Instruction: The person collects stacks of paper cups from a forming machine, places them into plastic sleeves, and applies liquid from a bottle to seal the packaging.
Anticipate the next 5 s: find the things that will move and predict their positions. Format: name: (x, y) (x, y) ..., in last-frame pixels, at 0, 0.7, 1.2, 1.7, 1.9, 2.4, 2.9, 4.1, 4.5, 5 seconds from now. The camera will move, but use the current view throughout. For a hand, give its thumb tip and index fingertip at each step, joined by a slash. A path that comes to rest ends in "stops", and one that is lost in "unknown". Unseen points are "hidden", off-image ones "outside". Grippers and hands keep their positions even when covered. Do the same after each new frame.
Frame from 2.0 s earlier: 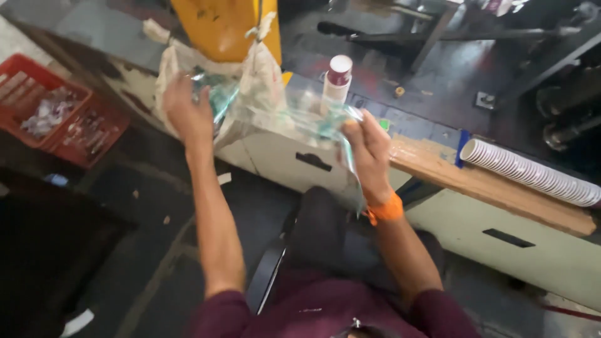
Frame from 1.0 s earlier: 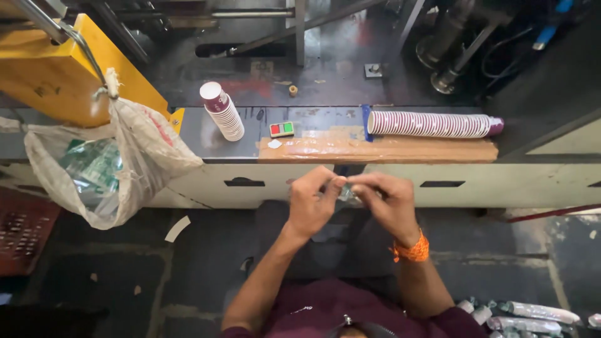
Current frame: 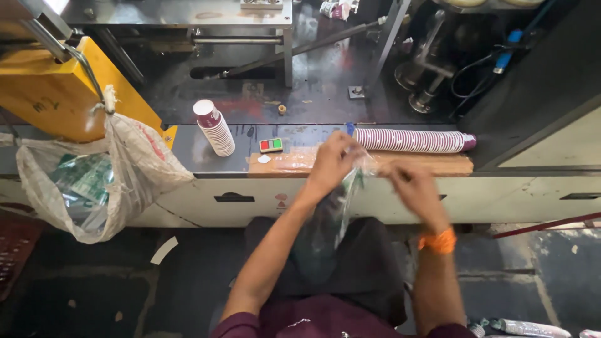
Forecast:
clear plastic sleeve with green print: (331, 211) (330, 146) (374, 104) (359, 93) (347, 89) (337, 241) (355, 199) (311, 198) (315, 218) (332, 215)
long stack of maroon and white paper cups: (413, 141) (359, 90) (344, 109) (351, 99) (343, 101) (337, 242) (356, 203) (320, 205) (321, 227) (330, 219)
left hand: (361, 151)/(361, 149) (331, 103)/(333, 97) (360, 44)/(359, 42) (333, 111)/(328, 106) (326, 131)/(322, 127) (329, 154)/(331, 155) (366, 235)/(356, 226) (319, 202)/(322, 195) (321, 203)/(321, 198) (344, 212)/(345, 202)
right hand: (393, 168)/(393, 166) (369, 77)/(394, 45) (391, 71)/(382, 58) (361, 109)/(355, 110) (352, 126)/(352, 133) (364, 154)/(371, 155) (359, 178)/(358, 176) outside (391, 223)/(384, 175) (335, 215)/(331, 207)

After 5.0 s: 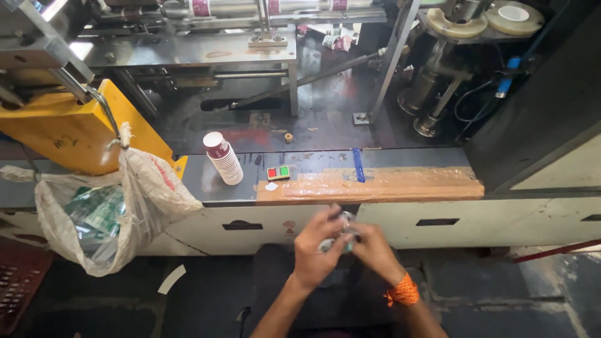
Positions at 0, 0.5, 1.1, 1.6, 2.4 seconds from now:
clear plastic sleeve with green print: (338, 239) (380, 270) (371, 293) (356, 269) (339, 241)
long stack of maroon and white paper cups: (336, 244) (381, 284) (374, 300) (357, 274) (338, 246)
left hand: (350, 237)/(349, 226) (367, 266)/(375, 236) (366, 251)/(354, 219) (324, 254)/(323, 247) (334, 239)/(334, 237)
right hand: (342, 239)/(338, 231) (370, 253)/(363, 238) (368, 222)/(366, 215) (333, 250)/(326, 241) (343, 239)/(341, 226)

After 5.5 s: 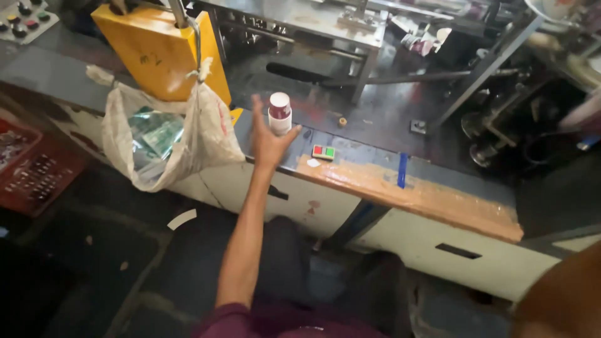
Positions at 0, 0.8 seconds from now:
short stack of maroon and white paper cups: (280, 114) (374, 167)
left hand: (296, 131)/(251, 100) (351, 172)/(362, 151)
right hand: (560, 162)/(590, 134) (462, 201)/(467, 173)

